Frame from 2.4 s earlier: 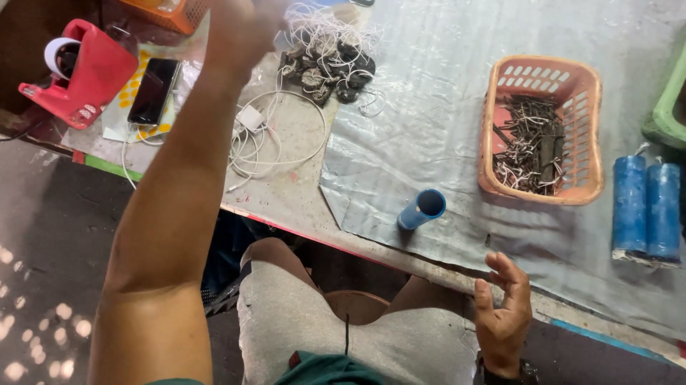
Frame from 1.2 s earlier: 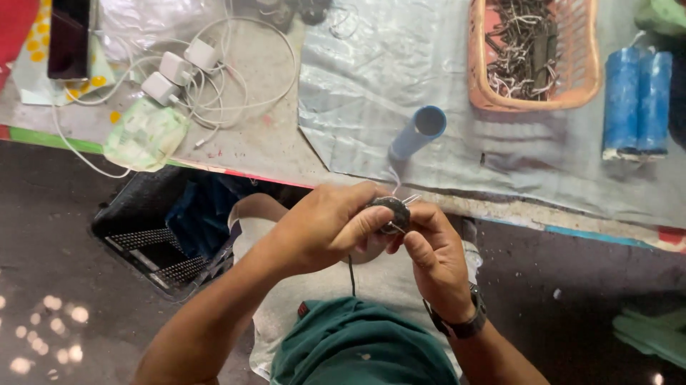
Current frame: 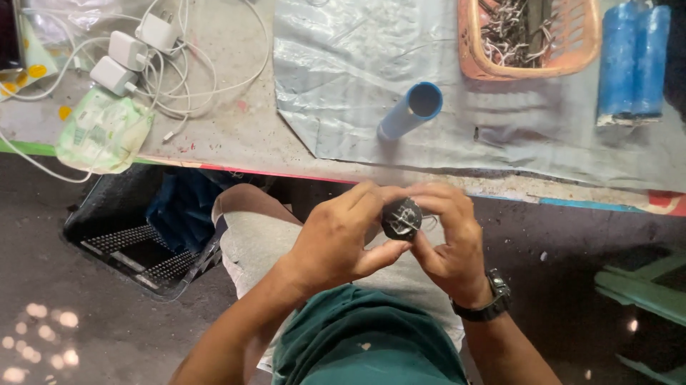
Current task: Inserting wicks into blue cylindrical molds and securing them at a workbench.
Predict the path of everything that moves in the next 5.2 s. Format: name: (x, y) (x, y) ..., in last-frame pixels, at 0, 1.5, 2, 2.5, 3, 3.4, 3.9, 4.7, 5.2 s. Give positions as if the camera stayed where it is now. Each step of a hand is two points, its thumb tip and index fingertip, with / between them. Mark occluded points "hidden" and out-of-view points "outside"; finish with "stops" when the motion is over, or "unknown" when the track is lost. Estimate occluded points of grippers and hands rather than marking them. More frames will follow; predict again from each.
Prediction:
black base disc with white wick: (401, 219) (351, 159) outside (427, 48) (427, 62) (418, 77) (461, 64) (429, 25) (441, 14)
left hand: (407, 241)/(408, 191) (357, 185)/(369, 120) unknown
right hand: (400, 224)/(408, 199) (469, 211)/(453, 203) (476, 87)/(485, 90) (468, 85)/(473, 95) (432, 111)/(453, 116) (449, 117)/(483, 121) (455, 137)/(444, 138) (520, 114)/(517, 115) (504, 79)/(499, 97)

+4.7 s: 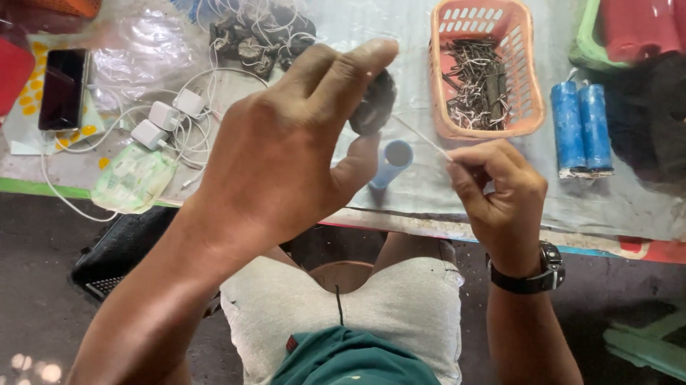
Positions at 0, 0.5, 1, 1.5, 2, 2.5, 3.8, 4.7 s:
black base disc with white wick: (373, 103) (378, 96) (392, 134) (392, 128) (393, 130) (345, 147) (367, 181) (371, 156)
left hand: (392, 146)/(389, 47) (368, 132)/(390, 35) (375, 156)/(398, 85) (376, 146)/(397, 81) (367, 159)/(401, 85) (331, 171)/(354, 114) (345, 191)/(385, 150) (364, 174)/(398, 136)
right hand: (452, 161)/(450, 161) (438, 137)/(435, 149) (404, 166)/(407, 168) (407, 154)/(410, 164) (400, 149)/(409, 153) (392, 168)/(399, 171) (398, 155)/(404, 159) (403, 166)/(404, 164)

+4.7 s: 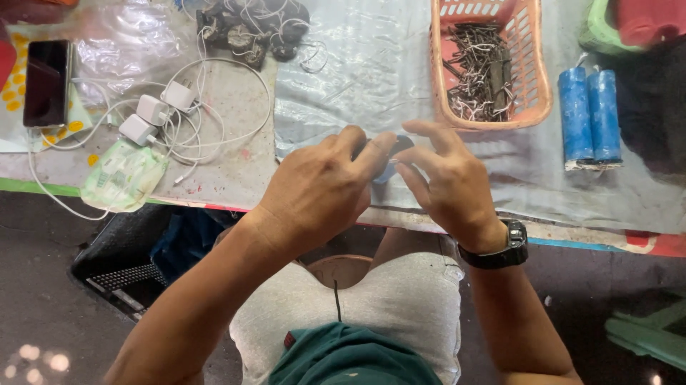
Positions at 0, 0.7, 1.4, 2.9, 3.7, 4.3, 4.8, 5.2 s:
blue cylindrical mold: (389, 164) (389, 164) (389, 164) (389, 164) (416, 153) (434, 146) (491, 169) (477, 173)
black base disc with white wick: (364, 153) (370, 144) (381, 143) (396, 143) (405, 143) (504, 118) (482, 128) (522, 136)
left hand: (356, 173)/(391, 132) (365, 167)/(399, 136) (369, 166)/(411, 128) (385, 162)/(401, 123) (405, 159)/(408, 125) (372, 172)/(358, 119) (403, 227)/(415, 215) (424, 244)/(440, 191)
right hand: (398, 163)/(399, 160) (398, 168)/(400, 149) (408, 163)/(415, 147) (398, 165)/(408, 141) (397, 159)/(420, 137) (493, 124)/(513, 116) (501, 155)/(470, 133) (520, 150)/(499, 128)

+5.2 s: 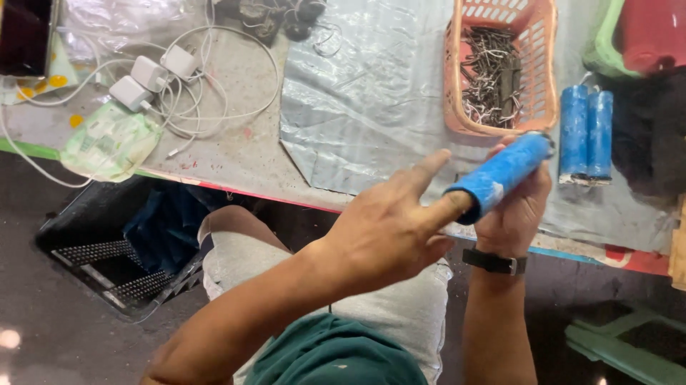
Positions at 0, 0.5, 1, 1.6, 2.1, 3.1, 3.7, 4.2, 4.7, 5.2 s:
blue cylindrical mold: (499, 176) (496, 175) (504, 166) (464, 180) (414, 187) hidden hidden (453, 135) (458, 161) (440, 163)
black base disc with white wick: (544, 144) (552, 143) (575, 143) (488, 158) hidden hidden hidden hidden hidden hidden
left hand: (446, 244)/(473, 191) (445, 240)/(452, 199) (432, 199)/(437, 187) (451, 184)/(445, 182) (427, 155)/(398, 157) (469, 132)/(462, 125) (454, 118)/(449, 117) (442, 105)/(440, 109) (467, 127)/(463, 120) (412, 147)/(409, 144)
right hand: (543, 158)/(521, 134) (552, 158)/(529, 137) (569, 159)/(556, 138) (487, 166)/(477, 166) (450, 184)/(444, 169) (454, 134)/(455, 134) (469, 126)/(470, 132) (459, 141)/(457, 150) (468, 148)/(464, 136) (477, 142)/(473, 143)

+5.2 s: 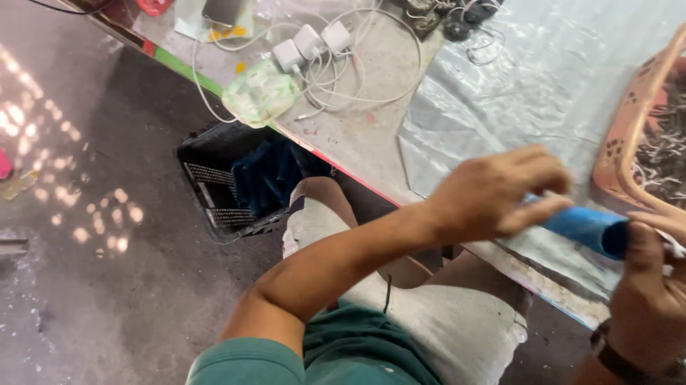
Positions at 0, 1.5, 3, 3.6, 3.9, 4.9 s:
blue cylindrical mold: (581, 227) (662, 250) (614, 221) (596, 210) (595, 212) (584, 227)
black base disc with white wick: hidden (657, 205) (584, 199) hidden hidden hidden
thin metal pin: hidden hidden (614, 231) (596, 208) (603, 210) (582, 235)
left hand: (567, 202)/(560, 196) outside (585, 236)/(568, 226) (569, 217)/(552, 213) (580, 226)/(553, 218) (561, 234)/(549, 252)
right hand: (644, 221)/(636, 220) (667, 281)/outside (664, 220)/(650, 218) (633, 201)/(623, 202) (635, 199)/(620, 200) (658, 234)/(623, 228)

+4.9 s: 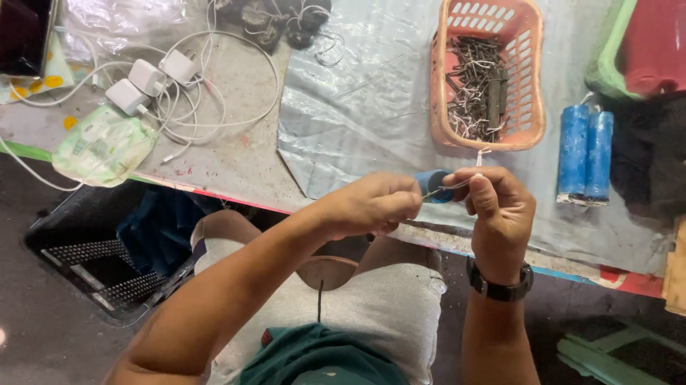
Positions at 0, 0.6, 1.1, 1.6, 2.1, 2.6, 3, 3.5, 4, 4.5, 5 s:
blue cylindrical mold: (434, 185) (434, 193) (428, 194) (414, 187) (411, 184) (412, 179) (417, 182) (421, 186) stops
black base disc with white wick: hidden hidden hidden (389, 177) (392, 169) (395, 165) (399, 165) (415, 164) (417, 163) (416, 164) (410, 173)
thin metal pin: (435, 192) (432, 200) (431, 198) (423, 198) (419, 198) (417, 196) (427, 194) (429, 198) (433, 200) (435, 201) (427, 205)
left hand: (420, 197)/(418, 215) (418, 207)/(419, 222) (418, 207)/(415, 222) (411, 211)/(397, 226) (407, 195)/(392, 214) (406, 197)/(395, 217) (408, 197)/(395, 221) (409, 198)/(406, 220) (415, 201)/(397, 218) stops
right hand: (480, 174)/(460, 177) (431, 210)/(444, 171) (423, 212)/(444, 176) (446, 191)/(437, 175) (434, 190)/(435, 193) (432, 185)/(434, 193) (435, 197)/(442, 178) (415, 212)/(427, 176) (412, 210)/(430, 179) (416, 211)/(436, 182) (412, 215)/(434, 183)

